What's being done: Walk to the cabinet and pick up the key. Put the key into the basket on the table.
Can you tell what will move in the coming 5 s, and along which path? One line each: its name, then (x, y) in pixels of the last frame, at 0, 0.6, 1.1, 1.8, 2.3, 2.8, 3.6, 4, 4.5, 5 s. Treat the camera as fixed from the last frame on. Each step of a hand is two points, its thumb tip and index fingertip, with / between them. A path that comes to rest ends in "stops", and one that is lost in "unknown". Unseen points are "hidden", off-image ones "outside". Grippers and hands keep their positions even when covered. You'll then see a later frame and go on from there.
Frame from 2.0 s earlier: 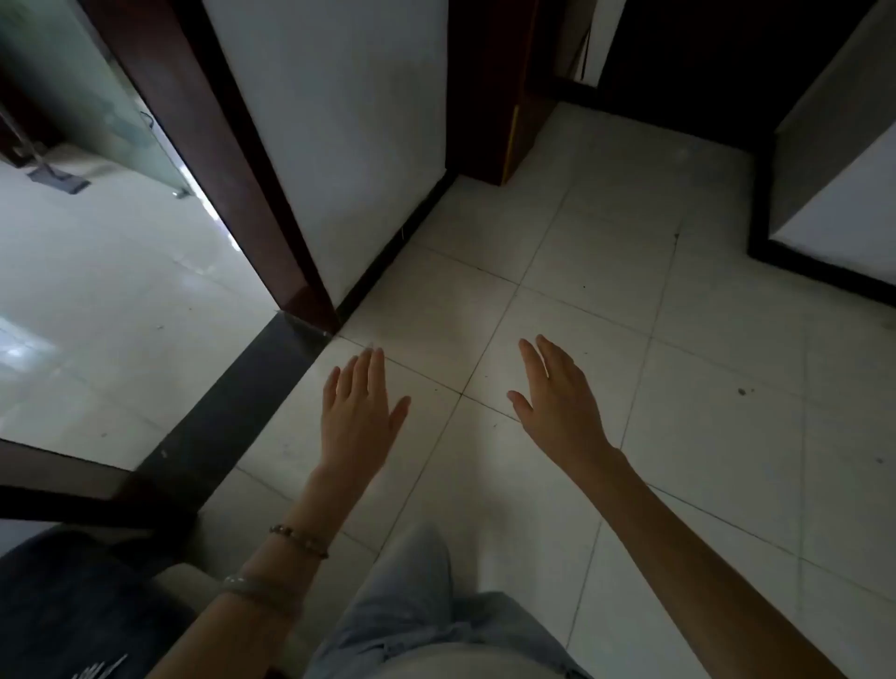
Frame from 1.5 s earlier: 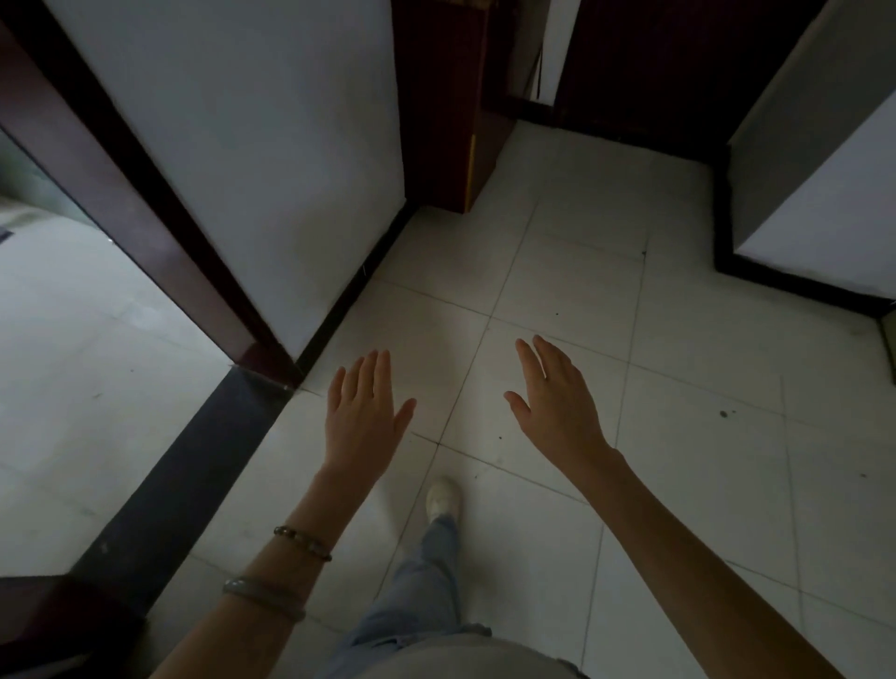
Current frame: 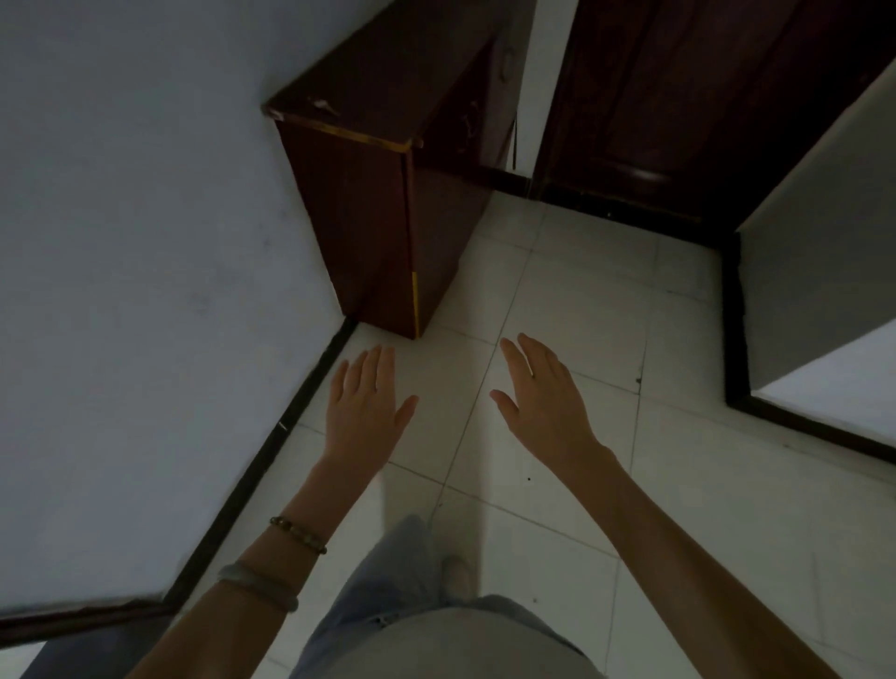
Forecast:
brass-colored key with ring: (323, 105) (323, 105) (323, 105) (323, 105) (325, 105) (324, 109) (387, 78) (459, 82) (530, 73) (598, 38)
left hand: (413, 397)/(381, 352) (415, 221)/(392, 190) (391, 151)/(369, 124) (329, 134)/(293, 113) (311, 151)/(270, 135) (312, 148)/(271, 136) (353, 127)/(318, 102) (413, 97)/(386, 83) (487, 79)/(467, 63) (556, 53)/(539, 31)
right hand: (495, 389)/(508, 338) (473, 227)/(477, 187) (440, 146)/(441, 118) (355, 89)/(346, 67) (319, 94)/(322, 91) (318, 109)/(320, 99) (374, 70)/(379, 58) (447, 72)/(452, 59) (524, 65)/(530, 49) (592, 27)/(597, 16)

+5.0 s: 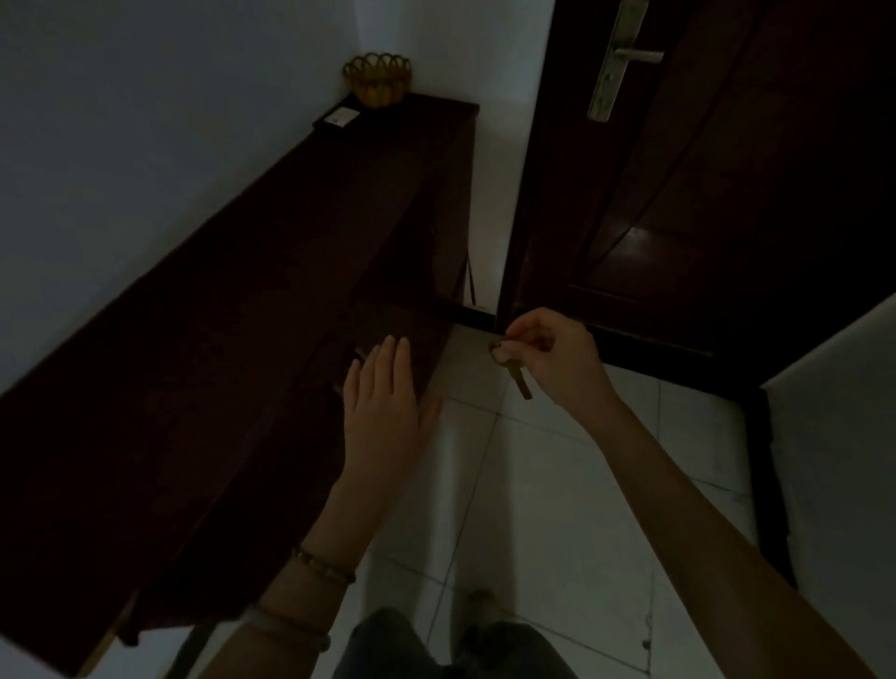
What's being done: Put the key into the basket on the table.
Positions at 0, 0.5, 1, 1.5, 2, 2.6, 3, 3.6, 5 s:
brass-colored key with ring: (512, 368) (533, 266) (496, 155) (472, 110) (440, 43) (396, 18) (382, 57) (382, 69) (415, 39)
left hand: (434, 391)/(399, 347) (466, 288)/(434, 252) (451, 174)/(426, 144) (434, 147)/(410, 119) (412, 95)/(384, 73) (384, 91)/(356, 72) (374, 97)/(346, 80) (374, 101)/(346, 84) (408, 149)/(373, 134)
right hand: (500, 346)/(506, 336) (522, 257)/(527, 247) (491, 151)/(494, 143) (466, 114)/(468, 102) (431, 54)/(433, 46) (392, 34)/(394, 23) (379, 71)/(376, 67) (380, 82)/(370, 75) (418, 134)/(392, 107)

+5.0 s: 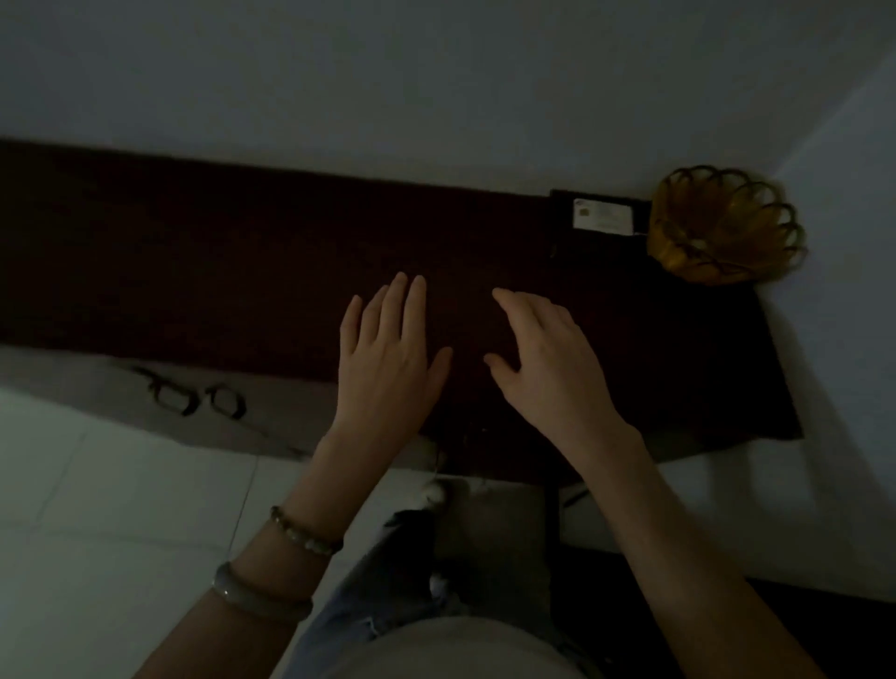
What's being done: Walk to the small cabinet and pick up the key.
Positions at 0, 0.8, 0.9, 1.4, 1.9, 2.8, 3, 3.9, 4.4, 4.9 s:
left hand: (444, 350)/(411, 283) outside outside outside outside unknown
right hand: (484, 355)/(497, 286) outside outside outside outside unknown

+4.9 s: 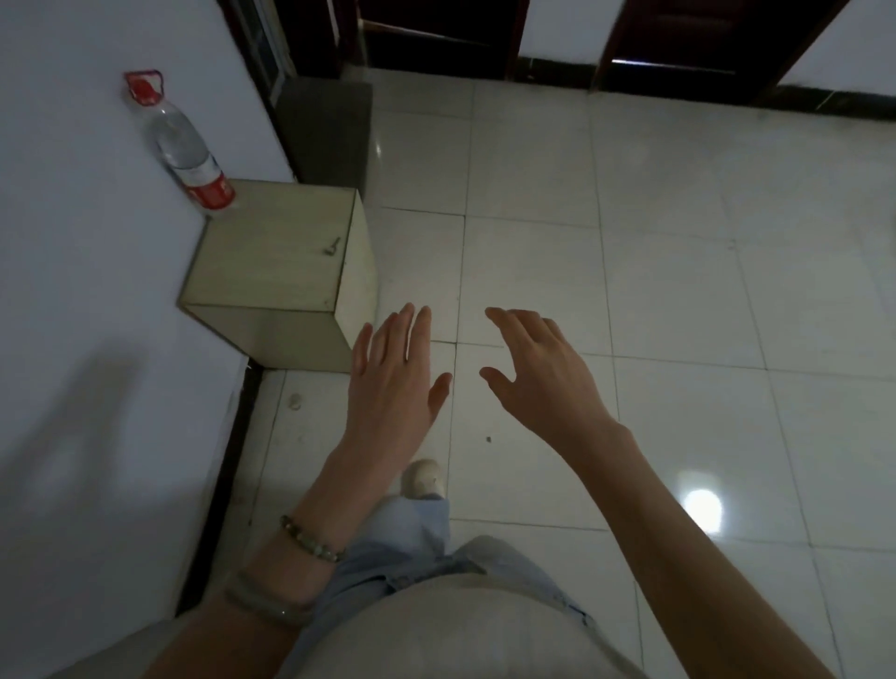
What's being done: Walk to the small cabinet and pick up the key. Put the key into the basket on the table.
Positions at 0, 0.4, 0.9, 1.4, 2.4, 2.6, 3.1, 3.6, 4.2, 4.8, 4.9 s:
silver key with ring: (332, 246) (332, 246) (332, 246) (332, 246) (332, 246) (332, 246) (330, 253) (318, 217) (298, 137) (400, 355) (406, 397)
left hand: (448, 369)/(419, 307) (429, 249)/(398, 195) (410, 146)/(368, 120) (371, 127)/(323, 117) (319, 200)/(287, 211) (327, 221)/(301, 233) (337, 262)/(314, 275) (333, 233)/(306, 249) (347, 204)/(327, 230) (467, 411)/(472, 483) (474, 453)/(480, 537)
right hand: (483, 370)/(492, 307) (460, 234)/(461, 182) (447, 109)/(428, 73) (387, 94)/(357, 73) (333, 187)/(321, 196) (331, 217)/(328, 224) (329, 249)/(328, 252) (316, 213)/(313, 216) (291, 144)/(294, 151) (396, 375)/(400, 377) (403, 422)/(407, 428)

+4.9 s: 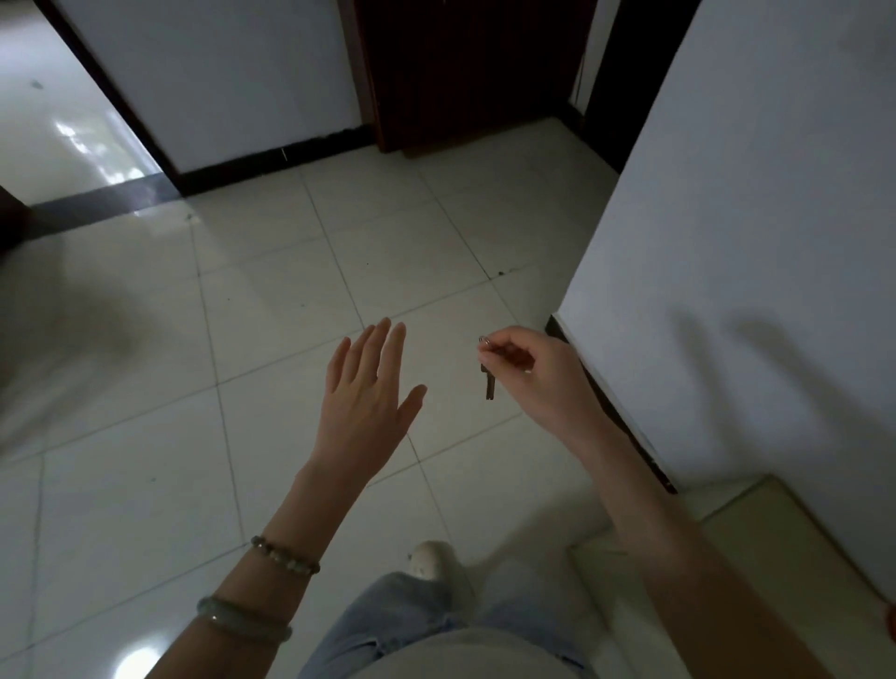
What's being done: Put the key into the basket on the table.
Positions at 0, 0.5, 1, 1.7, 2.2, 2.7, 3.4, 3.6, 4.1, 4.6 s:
silver key with ring: (489, 375) (457, 226) (492, 85) outside outside outside outside outside outside outside
left hand: (419, 387)/(392, 329) (410, 247)/(389, 202) (445, 114)/(428, 79) (499, 10)/outside outside outside outside outside outside outside
right hand: (479, 355)/(473, 348) (453, 210)/(447, 203) (490, 73)/(486, 68) outside outside outside outside outside outside outside

